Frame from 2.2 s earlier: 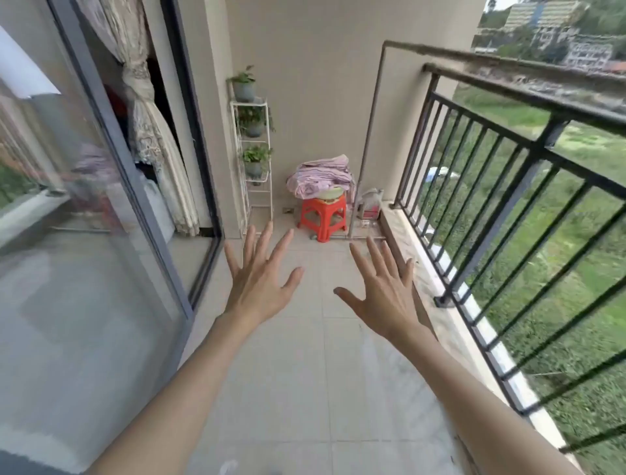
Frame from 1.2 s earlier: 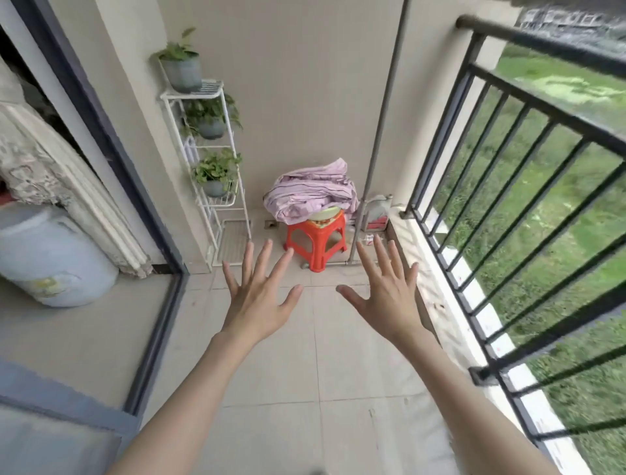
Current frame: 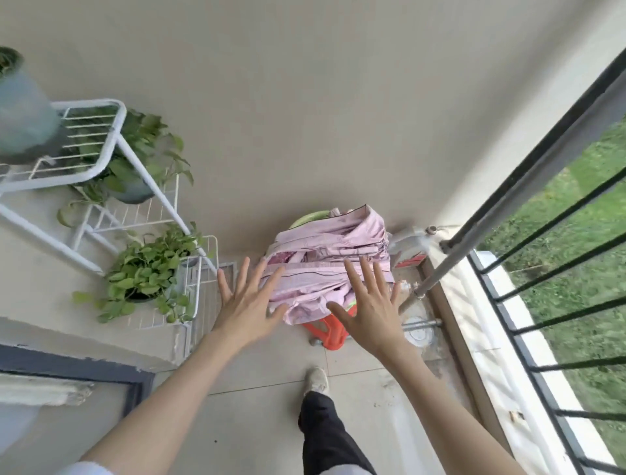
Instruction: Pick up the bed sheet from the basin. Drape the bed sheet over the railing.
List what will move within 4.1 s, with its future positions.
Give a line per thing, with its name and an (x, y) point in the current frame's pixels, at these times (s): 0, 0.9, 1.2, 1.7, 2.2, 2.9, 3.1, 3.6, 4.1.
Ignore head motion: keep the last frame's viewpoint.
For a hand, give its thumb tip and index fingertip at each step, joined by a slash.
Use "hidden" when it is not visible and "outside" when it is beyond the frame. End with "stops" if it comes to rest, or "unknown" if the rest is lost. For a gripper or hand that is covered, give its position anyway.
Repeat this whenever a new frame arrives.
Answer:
pink patterned bed sheet: (328, 262) (328, 262) (322, 250) (328, 247) (333, 252) (352, 198) (354, 178) (425, 23) outside
left hand: (290, 300)/(281, 259) (287, 304)/(293, 269) (283, 280)/(296, 260) (300, 237)/(286, 218) (317, 220)/(317, 224) (362, 131)/(376, 114) (375, 73)/(390, 53) outside unknown
right hand: (325, 300)/(347, 257) (311, 292)/(320, 264) (320, 268)/(338, 272) (339, 253)/(328, 255) (350, 251)/(345, 257) (393, 133)/(385, 137) (404, 85)/(398, 88) outside unknown

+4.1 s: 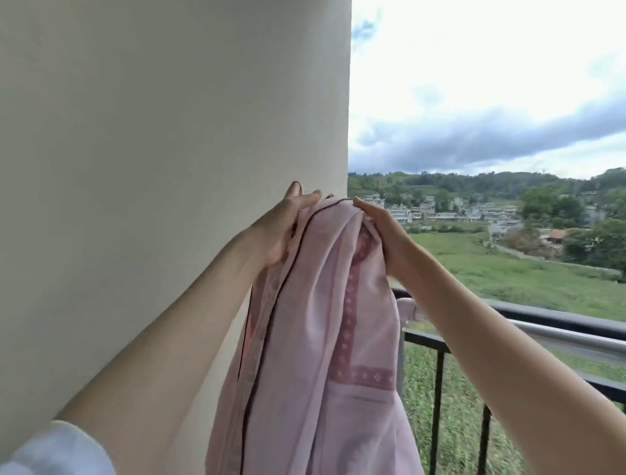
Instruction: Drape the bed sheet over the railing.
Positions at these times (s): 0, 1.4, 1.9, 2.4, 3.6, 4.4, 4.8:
pink patterned bed sheet: (313, 343) (488, 463) (471, 472) (459, 418) (508, 465) (495, 465) (504, 454)
left hand: (326, 194)/(301, 203) (436, 311)/(423, 315) (407, 388)/(374, 310) (368, 295)/(385, 291) (372, 445)/(370, 451) (361, 409)/(369, 409) (351, 462)/outside
right hand: (352, 202)/(331, 219) (553, 334)/(555, 348) (405, 361)/(423, 292) (429, 314)/(428, 296) (398, 336)/(404, 293) (396, 335)/(401, 293) outside

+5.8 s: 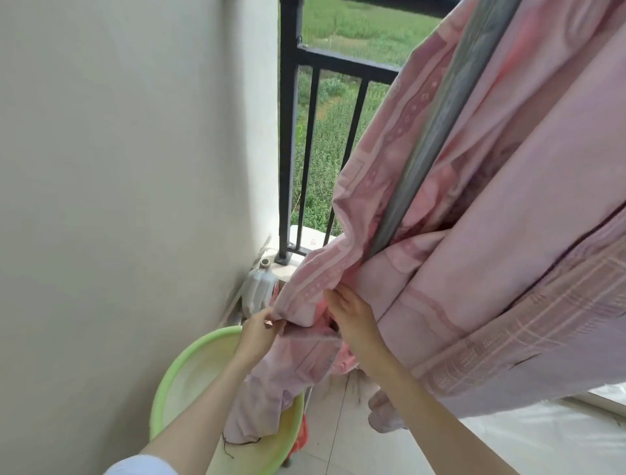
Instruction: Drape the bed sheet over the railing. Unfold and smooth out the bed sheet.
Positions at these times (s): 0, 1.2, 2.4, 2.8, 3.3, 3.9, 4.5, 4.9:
pink patterned bed sheet: (469, 225) (390, 288) outside outside outside outside outside outside
left hand: (282, 324)/(286, 329) (291, 298)/(291, 303) (571, 207)/outside outside outside outside outside outside
right hand: (322, 295)/(317, 289) (331, 324)/(320, 320) outside outside outside unknown

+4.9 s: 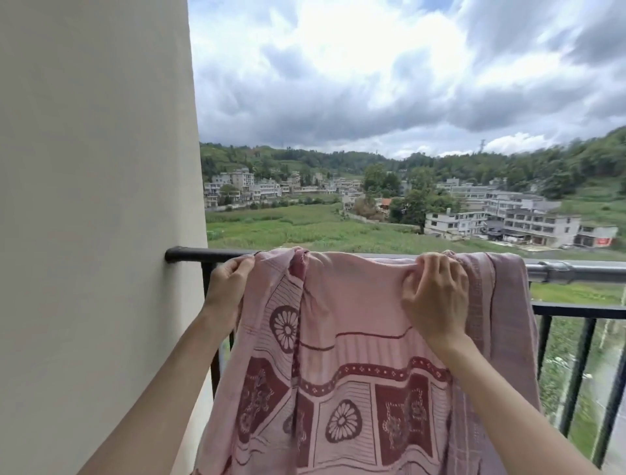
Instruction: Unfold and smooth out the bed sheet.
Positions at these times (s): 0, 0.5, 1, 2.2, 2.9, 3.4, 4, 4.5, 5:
pink patterned bed sheet: (367, 362) (376, 349) (402, 351) (396, 344) (415, 356) (400, 353) (399, 348) (457, 353) (522, 360)
left hand: (254, 255)/(264, 261) (268, 248)/(275, 256) (302, 254)/(307, 264) (311, 249)/(307, 233) (363, 265)/(353, 268) (449, 282)/(434, 260) (443, 276)/(433, 261) (448, 271)/(422, 259) (455, 266)/(425, 265)
right hand: (414, 272)/(421, 267) (385, 254)/(386, 264) (347, 252)/(349, 242) (409, 255)/(407, 245) (473, 280)/(475, 261) (502, 281)/(532, 291) (512, 274)/(511, 275) (590, 236)/(597, 235) outside

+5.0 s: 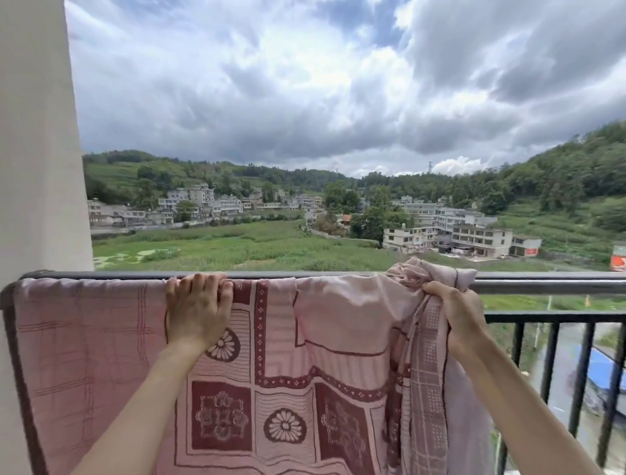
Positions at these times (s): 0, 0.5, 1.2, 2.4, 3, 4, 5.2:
pink patterned bed sheet: (259, 372) (257, 369) (300, 364) (468, 379) (570, 373) outside outside
left hand: (228, 284)/(223, 283) (279, 289)/(268, 278) (290, 292)/(282, 279) (457, 289)/(437, 286) (554, 289)/(523, 292) outside outside
right hand: (422, 288)/(420, 286) (376, 293)/(375, 300) (449, 295)/(443, 313) (598, 310)/(589, 311) outside outside outside

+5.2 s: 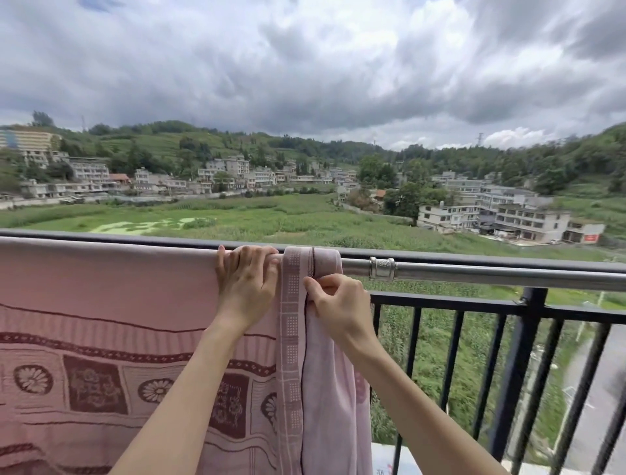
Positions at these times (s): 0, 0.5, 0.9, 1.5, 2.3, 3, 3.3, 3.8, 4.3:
pink patterned bed sheet: (181, 357) (195, 347) (316, 357) (606, 380) outside outside outside outside outside
left hand: (274, 259)/(272, 253) (270, 259)/(268, 254) (527, 292)/(488, 253) outside outside outside outside outside outside
right hand: (302, 275)/(303, 290) (380, 222)/(373, 234) (509, 242)/(509, 250) outside outside outside outside outside outside

